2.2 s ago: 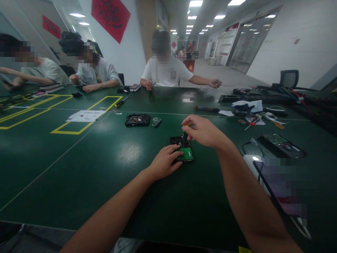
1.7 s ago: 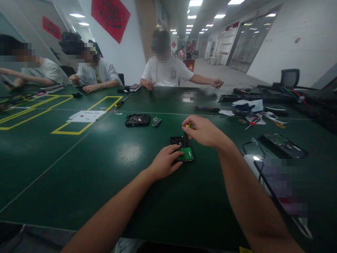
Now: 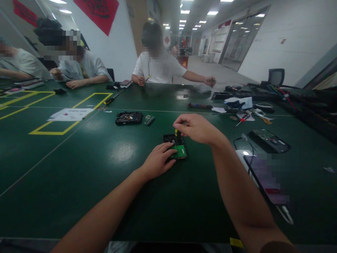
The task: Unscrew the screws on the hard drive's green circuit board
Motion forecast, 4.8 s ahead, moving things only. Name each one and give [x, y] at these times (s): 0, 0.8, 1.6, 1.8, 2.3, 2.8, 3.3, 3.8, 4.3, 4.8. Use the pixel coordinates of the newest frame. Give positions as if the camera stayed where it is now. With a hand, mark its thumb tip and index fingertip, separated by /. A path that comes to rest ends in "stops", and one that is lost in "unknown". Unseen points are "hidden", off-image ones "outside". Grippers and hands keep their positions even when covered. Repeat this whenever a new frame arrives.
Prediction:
hard drive with green circuit board: [175, 146] hidden [175, 146] [175, 146] [175, 146] [174, 147] [175, 147] [172, 148] [161, 150] [160, 149]
yellow and black screwdriver: [178, 134] [179, 133] [180, 131] [181, 129] [196, 104] [205, 134] [206, 137] [205, 138] [204, 140] [202, 136]
right hand: [176, 126]/[174, 128] [176, 124]/[175, 127] [178, 132]/[173, 129] [179, 131]/[175, 126] [196, 87]/[197, 86] [201, 118]/[199, 120] [200, 129]/[198, 128] [197, 128]/[197, 129] [197, 129]/[198, 130] [194, 129]/[194, 131]

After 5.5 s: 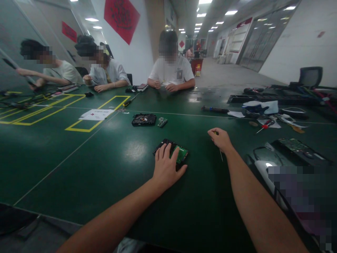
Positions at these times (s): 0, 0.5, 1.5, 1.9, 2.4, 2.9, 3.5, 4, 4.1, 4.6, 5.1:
hard drive with green circuit board: [172, 153] [171, 152] [171, 152] [171, 152] [171, 152] [171, 152] [175, 150] [179, 148] stops
yellow and black screwdriver: [219, 143] [219, 143] [219, 144] [219, 144] [218, 144] [218, 144] [217, 145] [205, 149] stops
left hand: [184, 165]/[179, 148] [184, 162]/[182, 150] [183, 162]/[179, 147] [183, 162]/[180, 147] [184, 163]/[181, 149] [185, 163]/[181, 148] [186, 164]/[185, 145] [187, 168]/[189, 150] stops
right hand: [207, 131]/[209, 133] [207, 131]/[208, 133] [206, 135]/[209, 136] [206, 134]/[208, 134] [206, 132]/[207, 132] [206, 132]/[207, 133] [203, 134]/[204, 133] [188, 145]/[188, 144] stops

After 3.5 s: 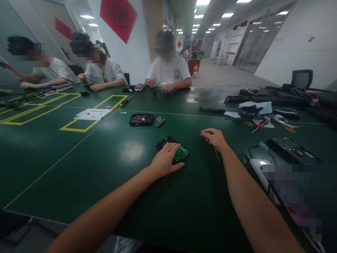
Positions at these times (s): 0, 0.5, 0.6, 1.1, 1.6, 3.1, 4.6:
yellow and black screwdriver: [214, 144] [202, 148] [201, 148] [201, 149] [201, 148] [200, 148] [204, 139]
left hand: [184, 164]/[183, 145] [185, 167]/[187, 150] stops
right hand: [201, 134]/[201, 132] [186, 145]/[186, 144] [186, 145]/[185, 144] [185, 145]/[185, 145] [185, 145]/[185, 145] [184, 143]/[186, 143] [203, 126]/[205, 127]

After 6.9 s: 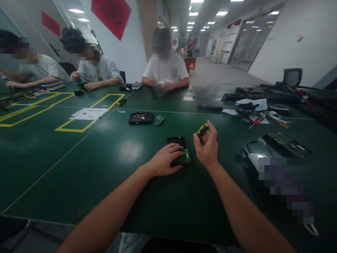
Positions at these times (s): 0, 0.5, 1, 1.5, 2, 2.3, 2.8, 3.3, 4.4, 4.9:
yellow and black screwdriver: [201, 133] [198, 131] [198, 133] [197, 134] [197, 134] [196, 134] stops
right hand: [195, 135]/[208, 120] [193, 135]/[203, 119] [194, 138]/[205, 122] [193, 140]/[202, 123] [193, 140]/[201, 124] [192, 140]/[200, 124] [192, 139]/[199, 123] [191, 139]/[197, 124] [195, 133]/[191, 126] [189, 134]/[191, 129]

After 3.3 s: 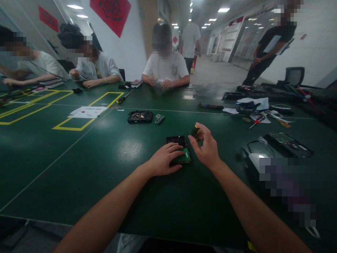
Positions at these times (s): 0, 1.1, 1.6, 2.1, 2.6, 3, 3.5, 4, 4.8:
right hand: [191, 138]/[196, 123] [195, 133]/[190, 126] [188, 134]/[190, 128] [192, 131]/[186, 127] [190, 132]/[192, 128] [194, 130]/[190, 126] [195, 130]/[189, 126] [191, 129]/[190, 129] [191, 130]/[190, 128]

